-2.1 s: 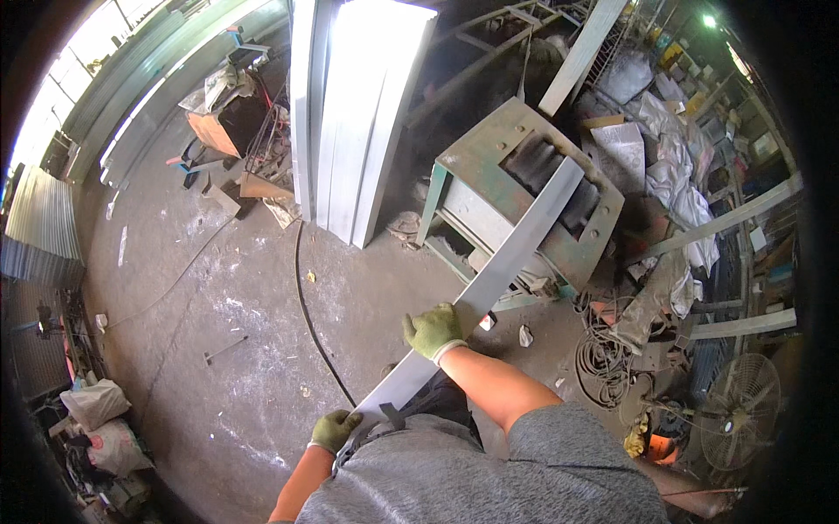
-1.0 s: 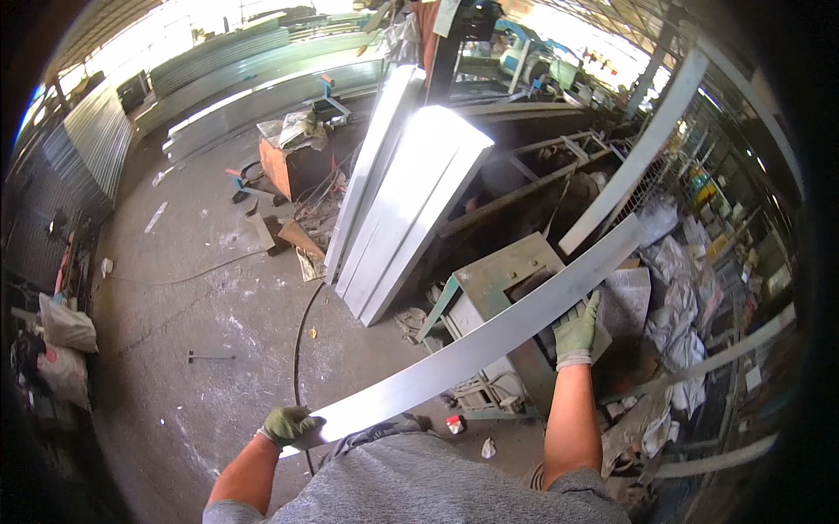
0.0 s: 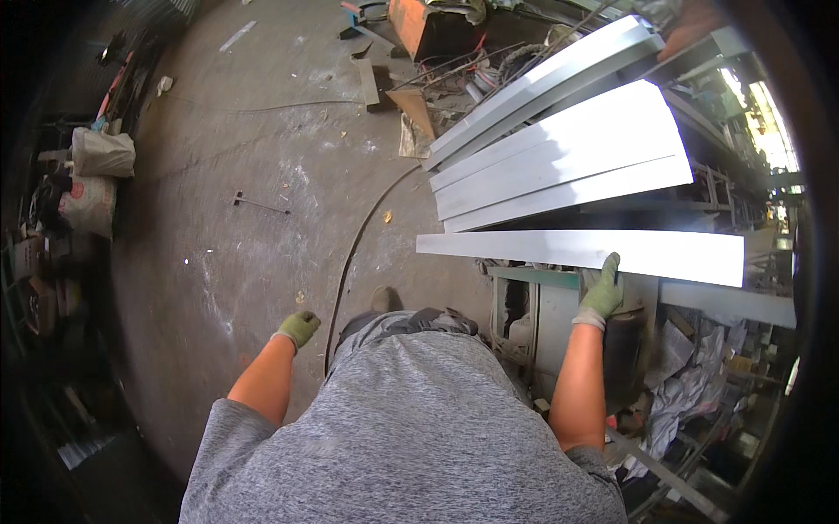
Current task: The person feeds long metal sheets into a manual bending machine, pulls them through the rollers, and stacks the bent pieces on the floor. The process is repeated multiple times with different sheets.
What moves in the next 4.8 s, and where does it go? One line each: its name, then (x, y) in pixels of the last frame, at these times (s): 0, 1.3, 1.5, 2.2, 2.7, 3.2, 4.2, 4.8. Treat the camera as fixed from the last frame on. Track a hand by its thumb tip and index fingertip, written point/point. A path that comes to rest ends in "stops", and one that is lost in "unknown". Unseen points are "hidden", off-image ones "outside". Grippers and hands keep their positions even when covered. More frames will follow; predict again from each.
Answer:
long flat silver metal strip: (577, 249) (585, 193) (581, 196) (565, 195) stops
left hand: (319, 320)/(315, 317) (353, 310)/(348, 307) (351, 312)/(347, 310) (349, 298)/(342, 300) (294, 262)/(294, 266) (257, 137)/(258, 140) (193, 61)/(193, 66) (224, 30)/(222, 37)
right hand: (612, 254)/(611, 253) (575, 201)/(570, 218) (569, 205)/(564, 221) (501, 252)/(506, 255) (479, 203)/(483, 212) (406, 158)/(415, 163) (322, 53)/(327, 62) (325, 2)/(332, 9)

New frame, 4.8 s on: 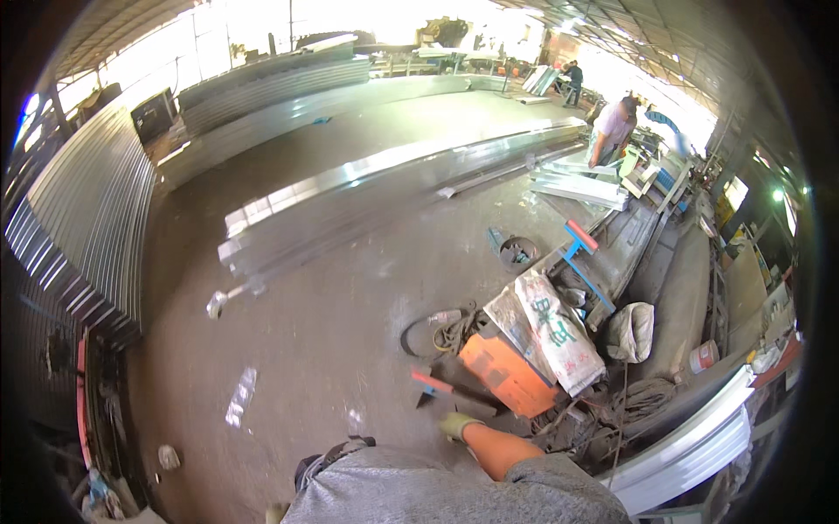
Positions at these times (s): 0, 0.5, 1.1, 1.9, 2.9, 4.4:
left hand: (290, 490)/(290, 494) (245, 365)/(243, 373) (281, 269)/(278, 276) (389, 156)/(387, 160) (478, 144)/(475, 147) (591, 190)/(596, 189)
right hand: (438, 425)/(444, 426) (398, 388)/(401, 388) (401, 299)/(406, 308) (424, 268)/(425, 275) (491, 209)/(490, 215) (578, 193)/(576, 200)

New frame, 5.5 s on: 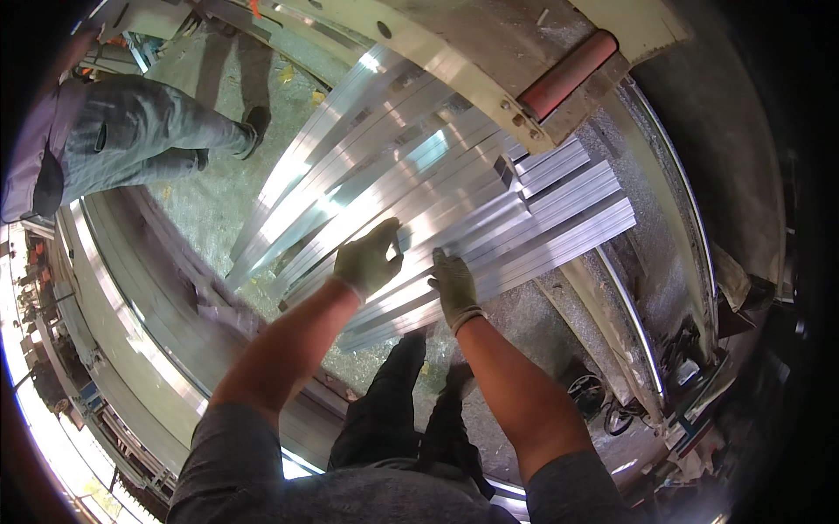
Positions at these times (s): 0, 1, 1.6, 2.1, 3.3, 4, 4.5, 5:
bunch of shiny aluminium bars: (426, 242) (435, 320) (514, 361) (539, 298) (545, 286) (547, 298) (548, 301) (552, 304)
single shiny aluminium bar: hidden hidden (514, 257) (514, 257) (514, 257) (531, 256) (530, 263) (538, 273)
left hand: (397, 255)/(393, 217) (428, 335)/(422, 299) (537, 357)/(517, 340) (566, 282)/(547, 275) (527, 279)/(509, 252) (532, 291)/(518, 262) (528, 293)/(508, 260) (521, 285)/(517, 280)
right hand: (434, 251)/(435, 259) (430, 352)/(424, 342) (535, 369)/(524, 355) (565, 297)/(552, 292) (576, 282)/(562, 282) (578, 294)/(571, 288) (581, 303)/(573, 296) (583, 303)/(574, 295)

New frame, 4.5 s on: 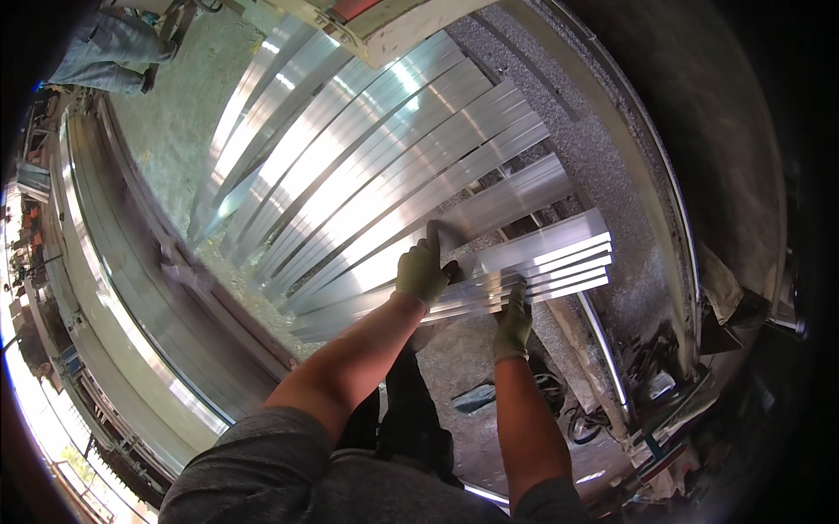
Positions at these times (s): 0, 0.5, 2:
bunch of shiny aluminium bars: (482, 278) (485, 281) (450, 255)
single shiny aluminium bar: (454, 228) (462, 239) (419, 197)
left hand: (453, 264)/(432, 224) (445, 253)/(440, 248) (422, 212)/(404, 180)
right hand: (521, 283)/(517, 276) (522, 283)/(517, 275) (496, 251)/(494, 248)

